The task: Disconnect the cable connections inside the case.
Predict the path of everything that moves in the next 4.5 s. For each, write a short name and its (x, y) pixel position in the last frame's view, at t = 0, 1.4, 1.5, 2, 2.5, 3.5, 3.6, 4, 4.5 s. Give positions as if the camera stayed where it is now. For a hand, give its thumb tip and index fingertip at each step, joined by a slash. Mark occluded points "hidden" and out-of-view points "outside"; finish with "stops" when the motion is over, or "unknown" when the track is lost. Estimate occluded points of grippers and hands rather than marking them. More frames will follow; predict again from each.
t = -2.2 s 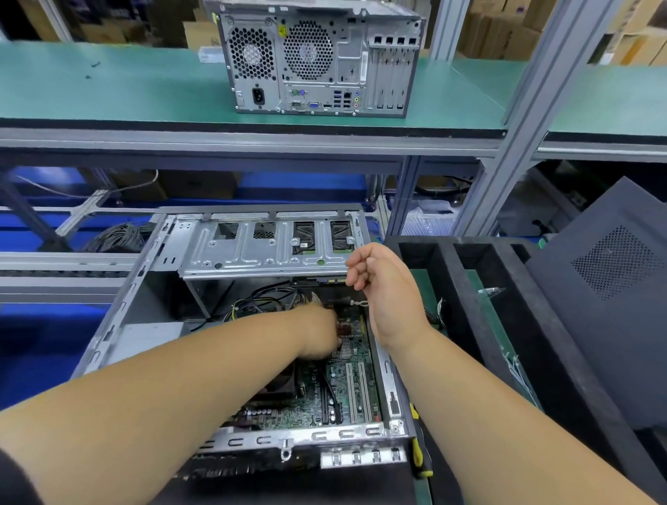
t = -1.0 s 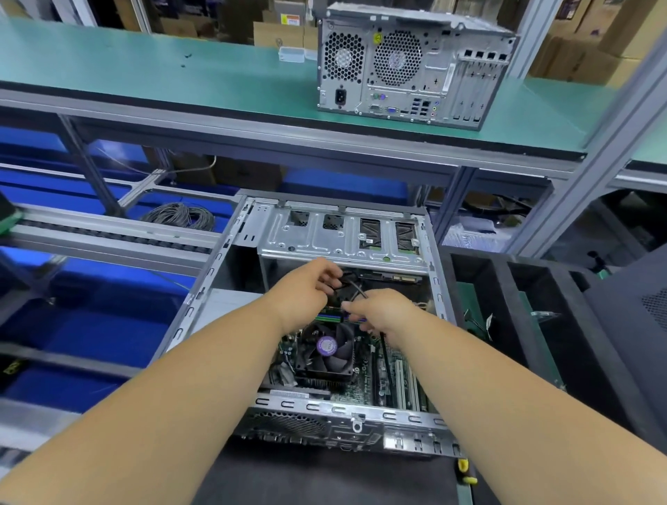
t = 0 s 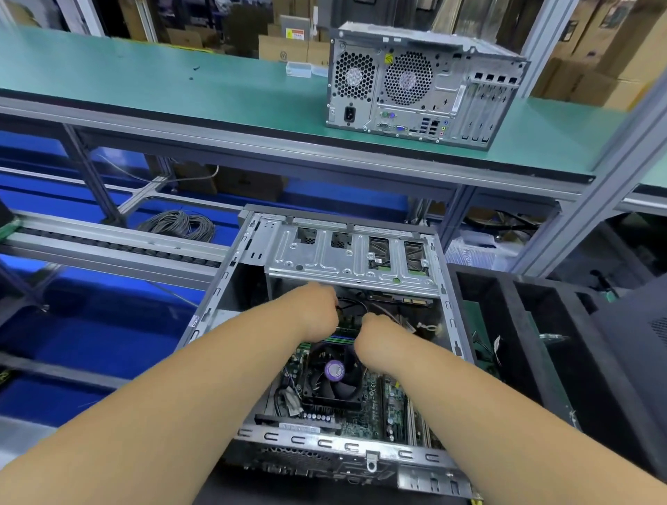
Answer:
left hand: (323, 313)/(332, 302) (337, 320)/(342, 310) (336, 322)/(340, 312) (327, 330)/(340, 308) (322, 331)/(342, 305) (325, 327)/(341, 305) (325, 325)/(341, 309) (322, 328)/(332, 304) (307, 321)/(306, 317)
right hand: (365, 341)/(364, 342) (371, 313)/(373, 312) (370, 315)/(371, 317) (355, 314)/(360, 327) (350, 315)/(369, 322) (348, 310)/(363, 321) (353, 313)/(364, 326) (363, 310)/(374, 323) (348, 316)/(349, 311)

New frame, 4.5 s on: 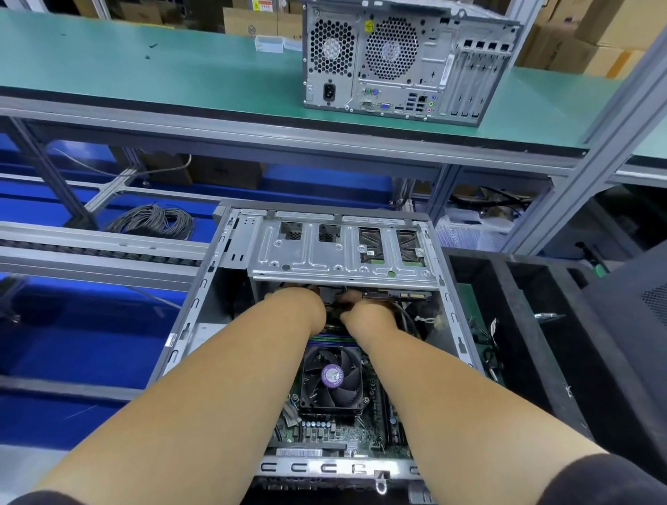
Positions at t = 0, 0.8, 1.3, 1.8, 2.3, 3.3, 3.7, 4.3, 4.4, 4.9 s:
black and yellow power cable bundle: (332, 301) (334, 303) (334, 303) (334, 301) (330, 303) (298, 301) (296, 303) (296, 302) (295, 301) (303, 305)
left hand: (299, 323)/(297, 317) (301, 318)/(302, 316) (302, 318)/(301, 319) (304, 317)/(302, 317) (294, 320)/(300, 314) (276, 304)/(287, 304) (264, 320)/(267, 332) (266, 315)/(265, 329) (270, 311)/(269, 324) (291, 330)/(291, 329)
right hand: (341, 312)/(342, 306) (343, 315)/(337, 300) (344, 314)/(338, 298) (338, 314)/(337, 299) (362, 346)/(361, 356) (294, 346)/(293, 352) (290, 350)/(296, 351) (285, 359)/(295, 355) (290, 351)/(296, 351) (318, 356)/(310, 344)

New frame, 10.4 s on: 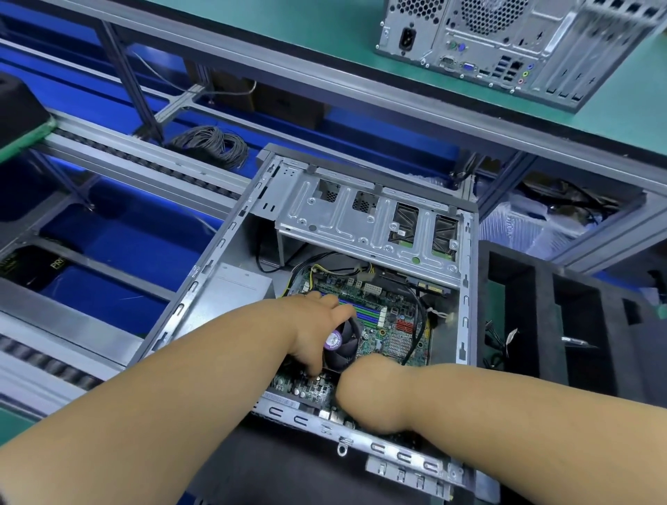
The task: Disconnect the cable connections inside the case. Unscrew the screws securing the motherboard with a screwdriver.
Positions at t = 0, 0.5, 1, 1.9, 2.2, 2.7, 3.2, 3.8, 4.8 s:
yellow and black screwdriver: hidden hidden hidden (443, 459) (446, 452) (556, 358) (434, 322) (408, 317) (406, 320)
left hand: (311, 374)/(352, 314) (310, 372)/(353, 310) (313, 382)/(353, 317) (396, 362)/(402, 364) (390, 379)/(398, 384) (381, 361)/(389, 366) (361, 321)/(369, 309) (368, 305)/(385, 315) (366, 301)/(385, 315)

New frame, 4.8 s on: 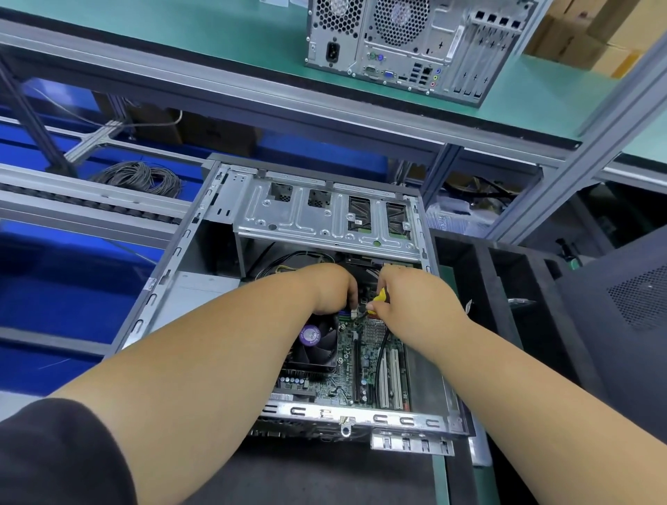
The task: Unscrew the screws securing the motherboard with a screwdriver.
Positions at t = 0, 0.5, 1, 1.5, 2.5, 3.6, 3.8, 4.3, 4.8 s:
left hand: (336, 293)/(356, 304) (340, 293)/(352, 300) (339, 293)/(363, 299) (341, 294)/(355, 292) (368, 315)/(363, 308) (371, 311)/(360, 300) (359, 323)/(363, 306) (345, 299)/(356, 300) (350, 299)/(353, 300)
right hand: (365, 297)/(383, 289) (357, 281)/(383, 279) (376, 284)/(391, 278) (366, 274)/(386, 274) (361, 281)/(381, 263) (369, 283)/(373, 273) (365, 278)/(385, 278) (369, 279)/(385, 274) (366, 282)/(371, 276)

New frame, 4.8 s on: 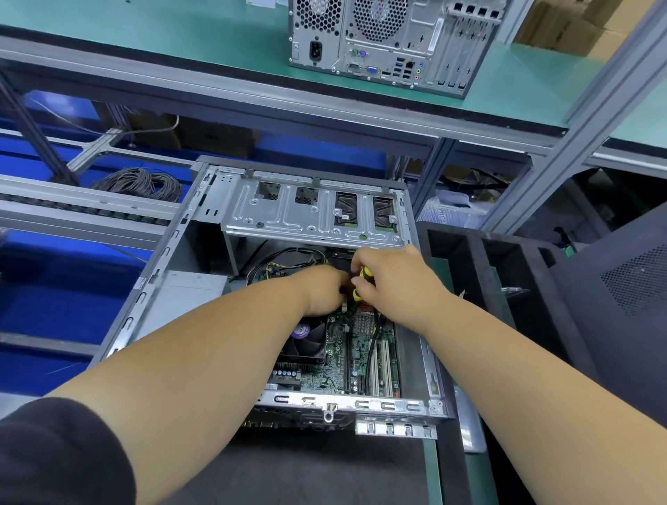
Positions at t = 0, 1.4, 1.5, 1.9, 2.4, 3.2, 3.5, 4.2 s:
right hand: (352, 275)/(357, 269) (363, 282)/(362, 272) (353, 278)/(364, 271) (355, 279)/(365, 265) (351, 274)/(364, 268) (352, 283)/(360, 274) (364, 285)/(359, 265) (363, 285)/(361, 268)

